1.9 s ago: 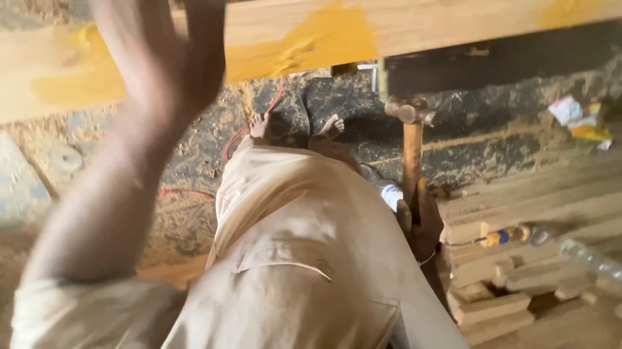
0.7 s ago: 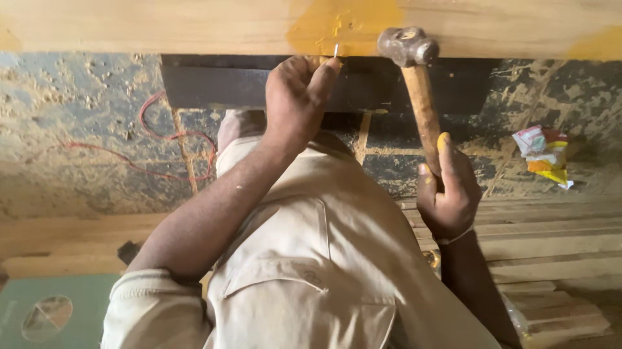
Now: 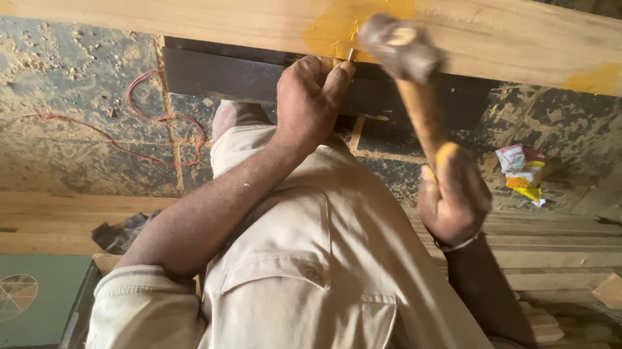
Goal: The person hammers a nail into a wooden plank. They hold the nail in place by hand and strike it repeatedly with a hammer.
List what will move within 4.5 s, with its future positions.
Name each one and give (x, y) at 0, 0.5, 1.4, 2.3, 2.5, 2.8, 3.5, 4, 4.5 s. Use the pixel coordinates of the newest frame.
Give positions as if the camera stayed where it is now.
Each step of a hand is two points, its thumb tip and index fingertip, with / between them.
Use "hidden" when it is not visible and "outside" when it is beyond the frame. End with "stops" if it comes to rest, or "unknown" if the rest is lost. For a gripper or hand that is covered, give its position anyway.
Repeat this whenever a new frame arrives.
ball-peen hammer with wooden handle: (420, 102) (419, 92) (438, 105) (430, 105) (424, 108) (425, 105) (440, 96) (418, 99) (451, 94)
small steel nail: (351, 55) (346, 56) hidden hidden hidden (390, 41) hidden hidden hidden
left hand: (347, 66)/(335, 86) (342, 67)/(335, 84) (370, 21)/(360, 33) (440, 47)/(423, 50) unknown
right hand: (430, 164)/(451, 140) (430, 160)/(448, 139) (426, 170)/(450, 140) (425, 170)/(446, 143) (426, 171)/(442, 142) (427, 169)/(445, 139) (436, 166)/(459, 136) (424, 162)/(440, 134) (440, 165)/(467, 146)

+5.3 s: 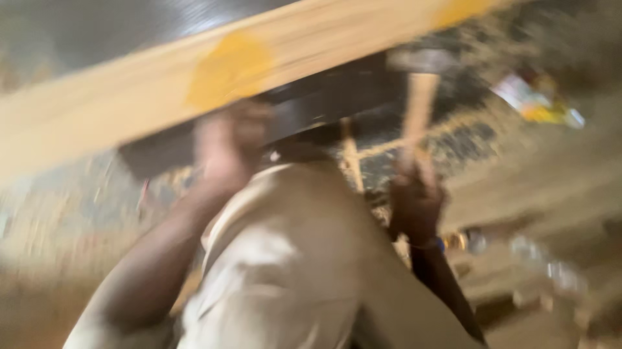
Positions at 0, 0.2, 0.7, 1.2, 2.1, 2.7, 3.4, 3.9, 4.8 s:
ball-peen hammer with wooden handle: (419, 111) (454, 101) (417, 78) (392, 66) (315, 102) (307, 105) (310, 109) (312, 96) (306, 104)
small steel nail: hidden hidden (283, 135) (264, 164) (253, 121) stops
left hand: (238, 116)/(259, 121) (314, 145)/(309, 151) (270, 142)/(266, 159) (254, 170)/(262, 168) (254, 129)/(257, 139) stops
right hand: (404, 176)/(406, 162) (440, 167)/(450, 134) (434, 142)/(442, 101) (425, 131)/(424, 87) (369, 135)/(345, 113) (360, 133)/(334, 115) (357, 136)/(330, 118) (362, 132)/(336, 110) (357, 136)/(328, 117)

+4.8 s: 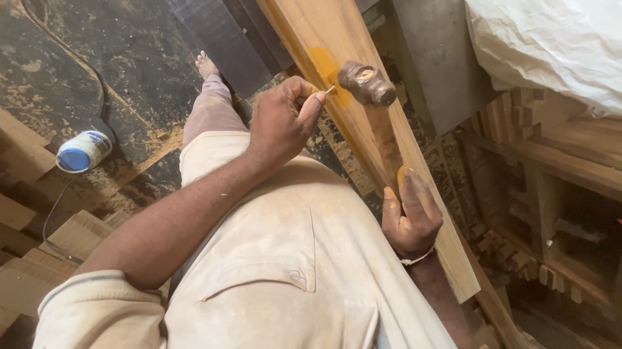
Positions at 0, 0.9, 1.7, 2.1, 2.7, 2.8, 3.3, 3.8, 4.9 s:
ball-peen hammer with wooden handle: (383, 134) (388, 134) (389, 126) (393, 128) (385, 132) (385, 132) (382, 128) (378, 127) (395, 106)
left hand: (323, 93)/(313, 104) (318, 95)/(311, 107) (312, 95)/(306, 106) (311, 88)/(305, 95) (317, 90)/(314, 92) (318, 90)/(315, 93) (323, 95)/(317, 97) (321, 93)/(314, 98) (322, 90)/(316, 95)
right hand: (390, 191)/(406, 170) (394, 190)/(409, 169) (395, 185)/(409, 163) (396, 189)/(413, 167) (396, 189)/(409, 164) (398, 190)/(410, 165) (404, 185)/(411, 161) (402, 181)/(407, 156) (414, 168)/(422, 144)

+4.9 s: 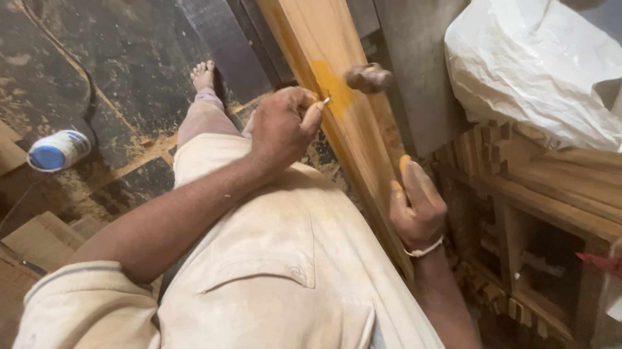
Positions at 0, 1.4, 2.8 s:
ball-peen hammer with wooden handle: (386, 126) (411, 80) (380, 129)
left hand: (321, 105)/(314, 109) (322, 168)/(309, 163) (137, 210)/(131, 215)
right hand: (399, 185)/(408, 163) (435, 121)/(438, 93) (310, 151)/(313, 147)

